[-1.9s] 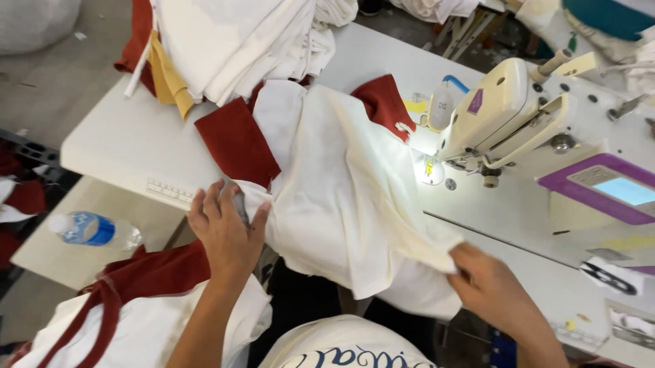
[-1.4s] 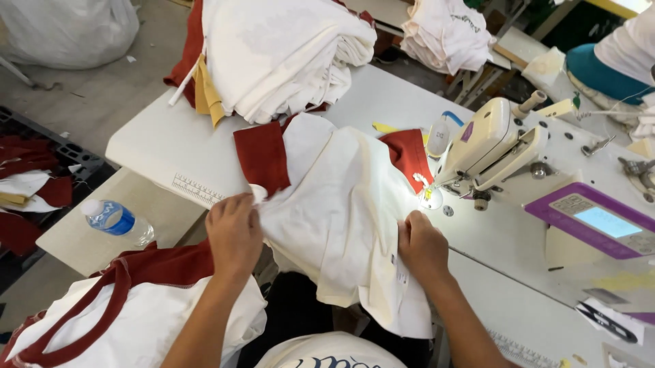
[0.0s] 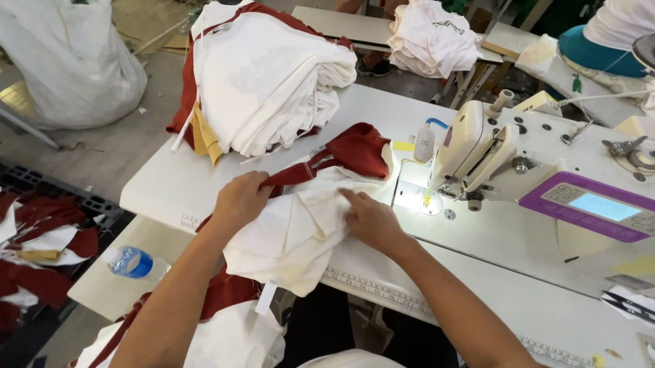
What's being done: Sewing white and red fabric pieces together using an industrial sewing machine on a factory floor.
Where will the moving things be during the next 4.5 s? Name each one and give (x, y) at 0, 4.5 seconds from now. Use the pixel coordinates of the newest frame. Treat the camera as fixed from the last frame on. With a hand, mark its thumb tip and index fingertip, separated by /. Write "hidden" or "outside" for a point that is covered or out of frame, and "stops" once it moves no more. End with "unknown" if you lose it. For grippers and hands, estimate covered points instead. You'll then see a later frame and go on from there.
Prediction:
white shirt with red sleeves: (302, 210) (325, 164)
left hand: (267, 190)/(268, 187) (370, 127)/(370, 109)
right hand: (350, 217)/(340, 193) outside

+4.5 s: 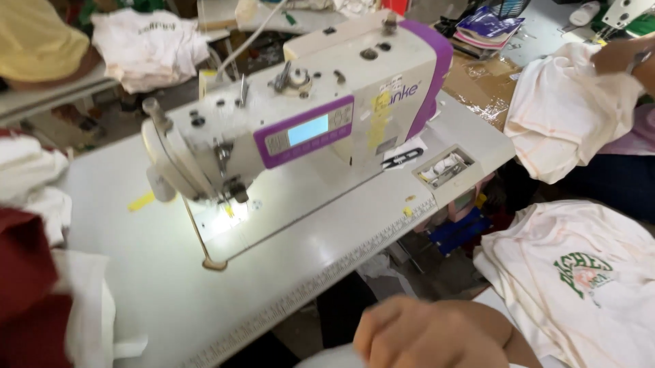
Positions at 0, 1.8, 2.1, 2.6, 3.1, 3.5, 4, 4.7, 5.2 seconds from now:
white shirt with red sleeves: (51, 302) (59, 343) (91, 262) outside (36, 342) (45, 320) (48, 314) (73, 274) (76, 267)
right hand: outside outside (101, 250)/(113, 233) (218, 308)/(203, 299) (234, 297)/(226, 292) (230, 274)/(235, 266) (241, 237)/(243, 239) (234, 221)/(233, 224) (230, 217)/(237, 219)

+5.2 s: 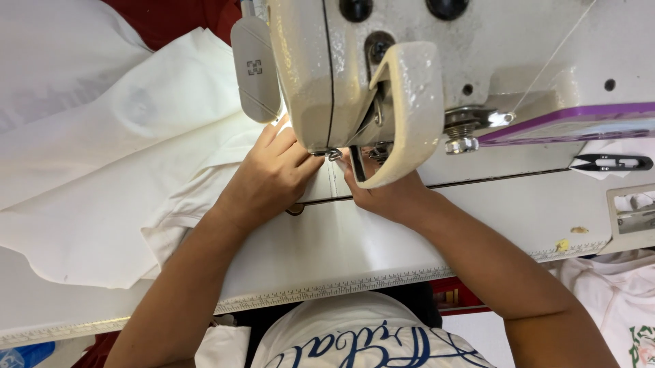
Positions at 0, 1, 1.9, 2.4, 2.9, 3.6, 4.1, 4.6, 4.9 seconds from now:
white shirt with red sleeves: (118, 143) (122, 131) (119, 138) (85, 169) (84, 167) (106, 136) (108, 134) (46, 152) (22, 233)
left hand: (310, 153)/(309, 164) (287, 150)/(281, 167) (296, 153)/(294, 166) (302, 190)/(325, 177) (312, 205)/(328, 196) (303, 153)/(316, 153) (301, 147)/(310, 151) (299, 133)/(303, 137) (255, 242)/(272, 236)
right hand: (342, 157)/(347, 159) (351, 163)/(361, 165) (362, 148)/(375, 175) (353, 170)/(338, 174) (343, 161)/(322, 156) (355, 164)/(346, 160) (362, 163)/(363, 171) (357, 180)/(351, 172) (297, 222)/(288, 218)

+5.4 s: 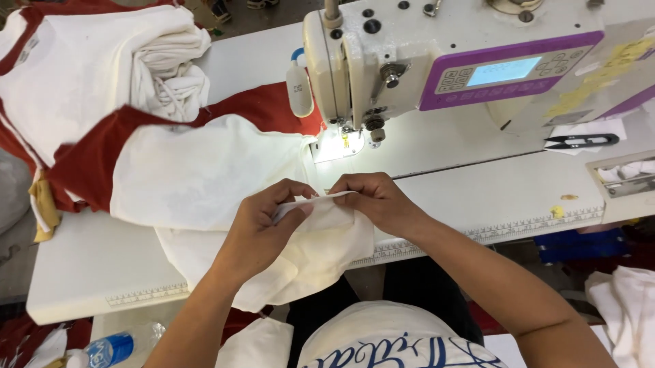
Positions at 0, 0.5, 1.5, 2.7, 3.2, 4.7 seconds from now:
white shirt with red sleeves: (220, 189) (250, 202) (254, 197) (255, 183) (262, 182) (231, 217)
left hand: (303, 207)/(316, 198) (364, 176)/(371, 173) (330, 166)/(338, 164) (318, 146)/(315, 161) (309, 149)/(303, 165) (333, 185)/(344, 172)
right hand: (339, 195)/(329, 206) (388, 178)/(383, 177) (368, 166)/(347, 160) (369, 155)/(369, 159) (370, 154)/(375, 160) (346, 183)/(342, 175)

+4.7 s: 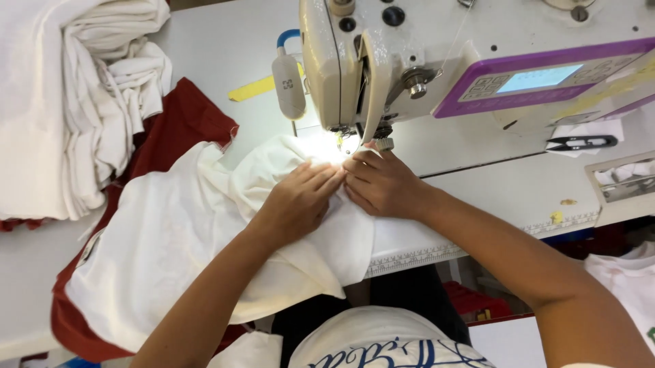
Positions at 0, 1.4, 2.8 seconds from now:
white shirt with red sleeves: (215, 235) (229, 202) (220, 215)
left hand: (331, 192)/(344, 177) (321, 164)/(322, 164) (318, 161)/(329, 153)
right hand: (347, 190)/(341, 180) (355, 180)/(345, 162) (352, 187)/(340, 163)

